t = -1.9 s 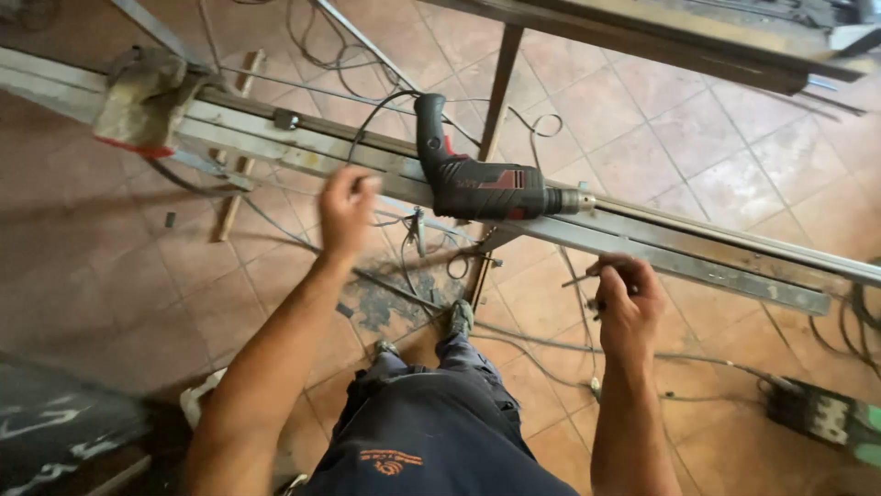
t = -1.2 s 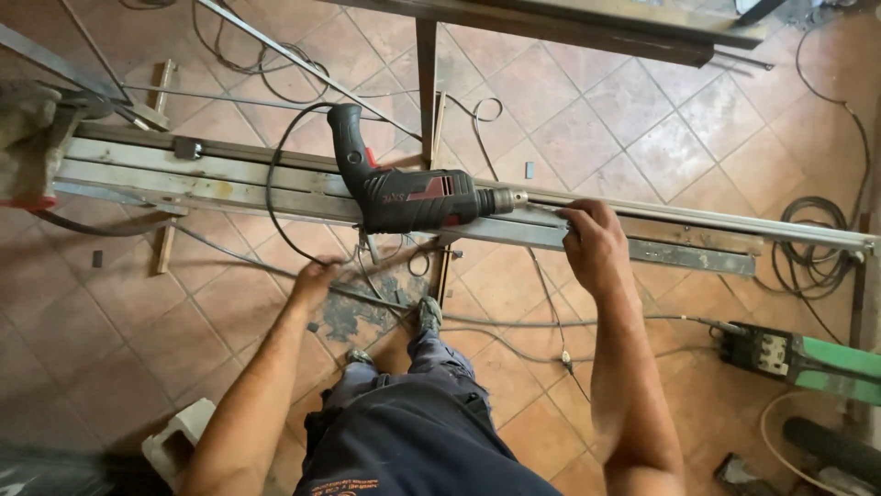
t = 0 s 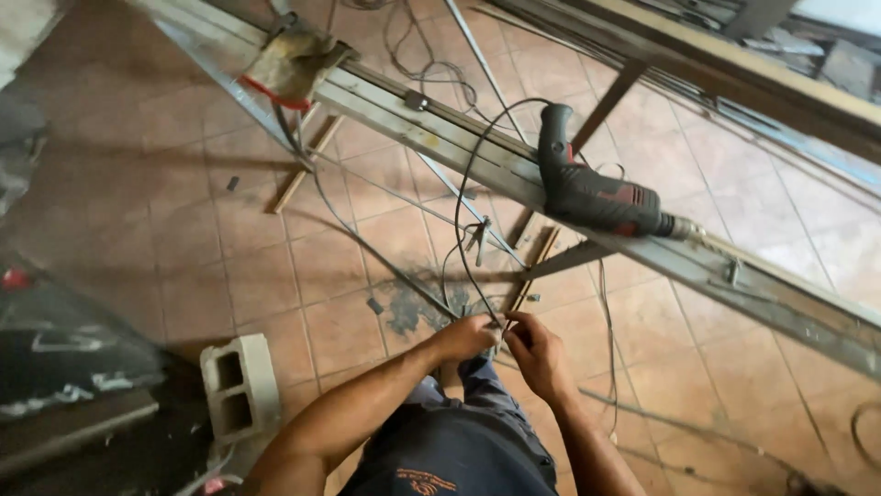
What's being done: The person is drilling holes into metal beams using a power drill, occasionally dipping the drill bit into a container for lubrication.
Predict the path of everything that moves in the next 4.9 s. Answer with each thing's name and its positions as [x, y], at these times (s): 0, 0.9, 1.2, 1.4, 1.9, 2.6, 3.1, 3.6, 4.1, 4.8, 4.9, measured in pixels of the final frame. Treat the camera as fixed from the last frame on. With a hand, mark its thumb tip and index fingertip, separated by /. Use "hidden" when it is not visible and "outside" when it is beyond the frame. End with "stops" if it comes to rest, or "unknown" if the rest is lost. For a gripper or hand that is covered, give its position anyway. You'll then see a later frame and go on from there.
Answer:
extension cord with socket: [607, 443] [607, 443] [607, 443] [607, 443] hidden hidden hidden hidden outside outside outside
left hand: [508, 336]/[510, 325] [601, 483]/[598, 482] outside outside outside outside outside outside outside outside outside
right hand: [505, 336]/[506, 316] outside outside outside outside outside outside unknown

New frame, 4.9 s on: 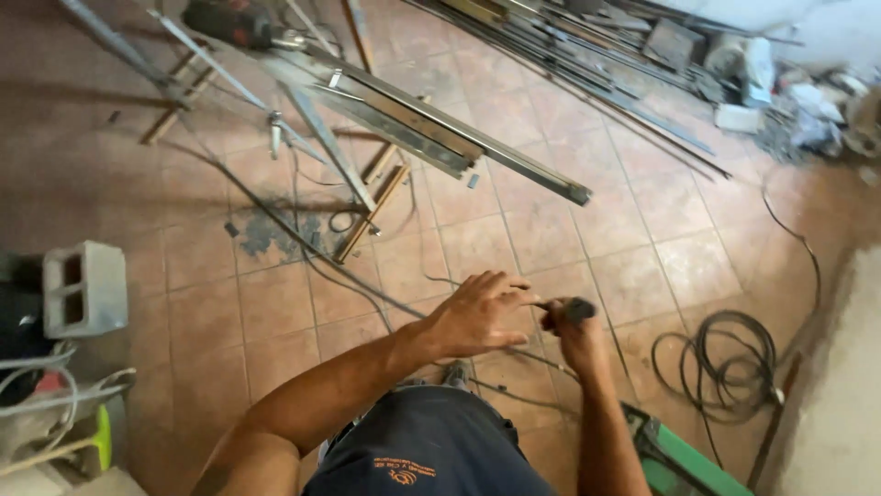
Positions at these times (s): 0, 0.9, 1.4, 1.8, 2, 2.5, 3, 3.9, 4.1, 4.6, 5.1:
extension cord with socket: [575, 311] [319, 170] [245, 162] [205, 151] [220, 137] [246, 169] [120, 280] [141, 144] [166, 137] [244, 139] outside
black drill power cord with plug: hidden [207, 67] [234, 145] [190, 118] [203, 116] [161, 168] [136, 196] [180, 124] [183, 116] [224, 128] [108, 117]
left hand: [526, 341]/[535, 302] [208, 79]/[199, 77] [248, 155]/[256, 164] [179, 122]/[194, 133] [194, 155]/[201, 166] [84, 133]/[84, 150] [142, 116]/[161, 132] [185, 183]/[201, 179] [199, 172]/[214, 170] [216, 181]/[221, 203] outside
right hand: [557, 306]/[543, 301] [304, 181]/[316, 175] [233, 170]/[234, 162] [180, 166]/[186, 161] [198, 153]/[201, 144] [238, 177]/[243, 170] [110, 296]/[124, 280] [91, 155]/[126, 146] [127, 134]/[145, 117] [208, 143]/[210, 150] [226, 237]/[240, 250]

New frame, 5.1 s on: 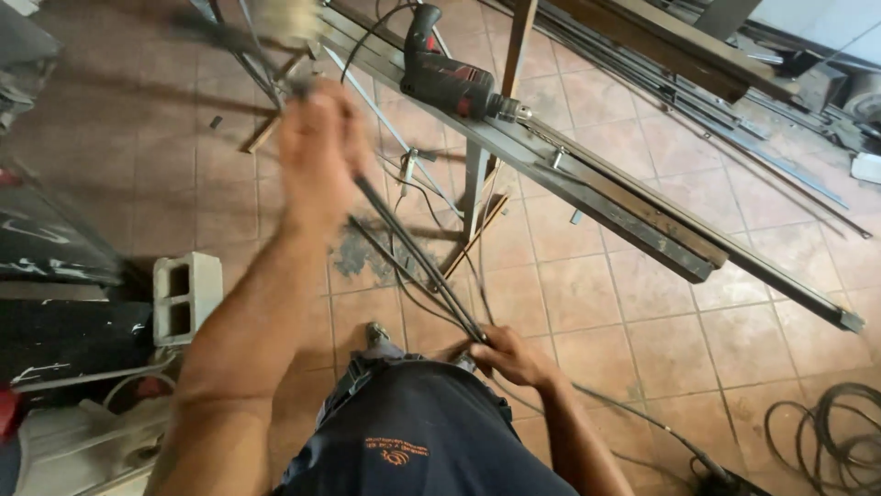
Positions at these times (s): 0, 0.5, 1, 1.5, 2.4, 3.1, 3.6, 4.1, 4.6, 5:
extension cord with socket: [286, 21] [442, 217] [448, 209] [429, 326] [345, 158] [410, 234] [496, 271] [505, 275] [489, 274] [469, 239]
black drill power cord with plug: [399, 234] [489, 282] [505, 263] [489, 304] [459, 252] [571, 254] [555, 276] [540, 294] [512, 289] [488, 252]
left hand: [328, 97]/[352, 110] [479, 230]/[479, 252] [475, 283]/[507, 246] [479, 260]/[517, 263] [423, 151]/[419, 188] [452, 235]/[456, 241] [488, 248]/[513, 254] [516, 252]/[510, 263] [504, 259]/[494, 268] [469, 151]/[490, 90]
right hand: [469, 345]/[477, 357] [499, 275]/[485, 267] [495, 275]/[485, 308] [512, 288]/[512, 285] [503, 308]/[511, 313] [544, 253]/[546, 247] [564, 290]/[531, 269] [551, 282]/[551, 329] [513, 281]/[521, 316] [490, 257]/[499, 257]

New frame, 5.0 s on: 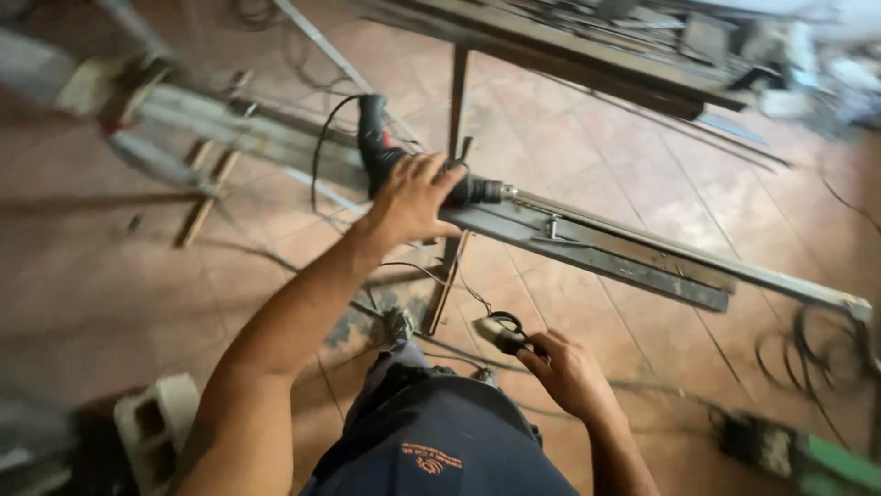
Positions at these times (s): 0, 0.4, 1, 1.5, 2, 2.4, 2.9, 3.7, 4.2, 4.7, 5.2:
black and red power drill: [420, 179] [426, 220] [581, 390] [617, 393] [595, 401] [596, 435] outside outside outside [487, 490] [358, 448]
drill bit: hidden hidden hidden hidden hidden [606, 291] [571, 322] [458, 419] [453, 410] [462, 262] [369, 254]
black drill power cord with plug: [516, 343] [519, 331] [524, 310] [524, 310] [524, 310] hidden hidden hidden hidden hidden hidden
left hand: [461, 236]/[465, 167] [465, 237]/[468, 172] [514, 199]/[523, 196] [516, 206]/[519, 203] [495, 197]/[494, 203] [609, 245]/[608, 245] [678, 410]/[677, 408] [466, 456]/[501, 473] [459, 451]/[501, 454] [521, 386]/[523, 377] [403, 349]/[415, 348]
right hand: [520, 348]/[527, 341] [488, 335]/[503, 295] [626, 377]/[578, 331] [628, 381]/[588, 323] [611, 386]/[579, 325] [603, 419]/[571, 341] outside/[563, 401] outside/[493, 489] outside outside [444, 437]/[441, 358]

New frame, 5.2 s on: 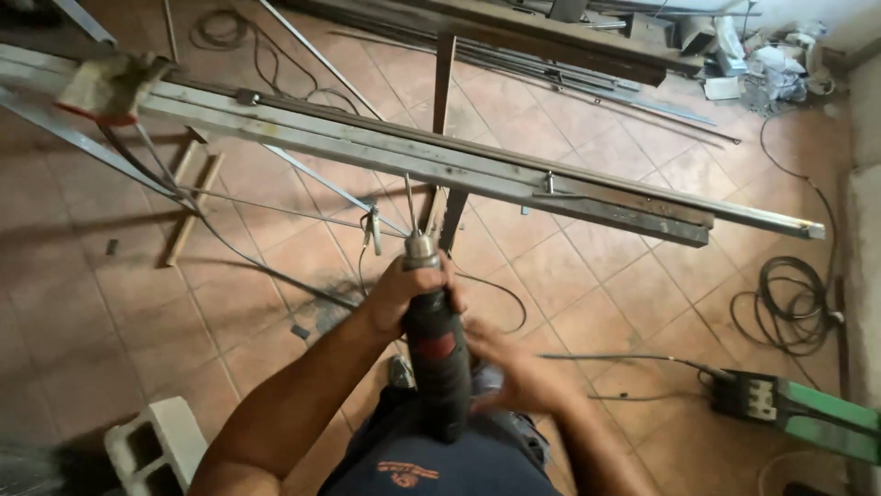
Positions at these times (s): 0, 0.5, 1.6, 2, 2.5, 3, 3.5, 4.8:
black and red power drill: [436, 351] [506, 320] [472, 344] [466, 342] [475, 349] [475, 354] [472, 347] [477, 367]
drill bit: [410, 204] [488, 212] [502, 214] [496, 211] [505, 218] [509, 233] [505, 220] [522, 238]
metal chuck key: [549, 183] hidden [529, 282] [513, 279] [540, 300] [540, 295] [539, 291] hidden
left hand: [450, 284]/[458, 287] [525, 275]/[534, 268] [500, 284]/[504, 284] [486, 270]/[496, 288] [497, 289]/[487, 281] [491, 287]/[494, 280] [499, 313]/[508, 285] [528, 344]/[521, 331]
right hand: [481, 394]/[469, 320] [543, 213]/[547, 205] [519, 266]/[553, 273] [499, 266]/[543, 273] [498, 261]/[533, 281] [528, 271]/[534, 302] [528, 312]/[550, 293] [538, 279]/[557, 312]

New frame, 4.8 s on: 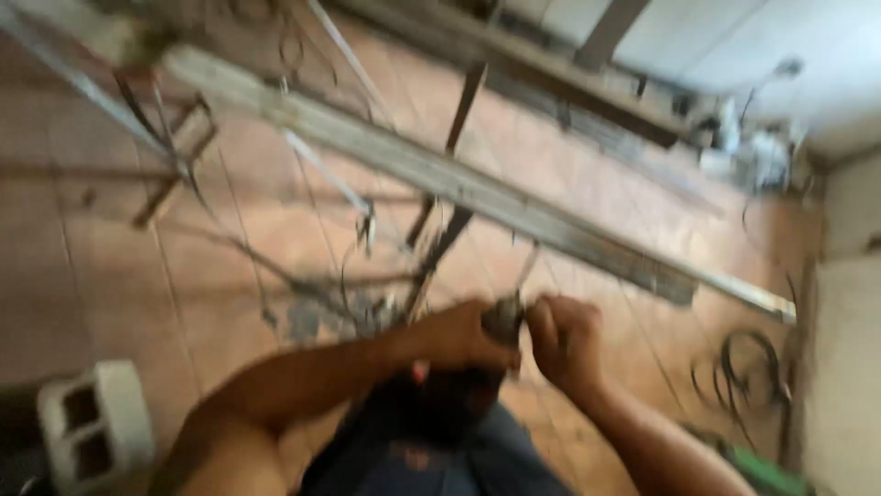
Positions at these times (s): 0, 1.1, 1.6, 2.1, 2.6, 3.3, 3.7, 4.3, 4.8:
black and red power drill: [461, 386] [486, 391] [477, 413] [473, 369] [481, 384] [479, 401] [477, 402] [476, 375] [484, 380]
drill bit: [527, 269] [558, 287] [540, 311] [539, 267] [546, 277] [546, 300] [543, 300] [532, 265] [549, 279]
metal chuck key: hidden [573, 356] [572, 391] [574, 340] [560, 342] [564, 378] [571, 375] [566, 329] [560, 336]
left hand: [515, 372]/[510, 357] [534, 375]/[542, 364] [519, 396]/[528, 404] [506, 341]/[526, 322] [519, 359]/[539, 350] [534, 390]/[532, 382] [526, 381]/[523, 368] [515, 354]/[520, 320] [539, 368]/[545, 353]
right hand: [537, 310]/[548, 346] [551, 348]/[582, 340] [548, 354]/[568, 366] [570, 346]/[570, 358] [544, 354]/[563, 335] [535, 342]/[564, 352] [554, 319]/[561, 353] [562, 335]/[563, 336] [548, 345]/[569, 325]

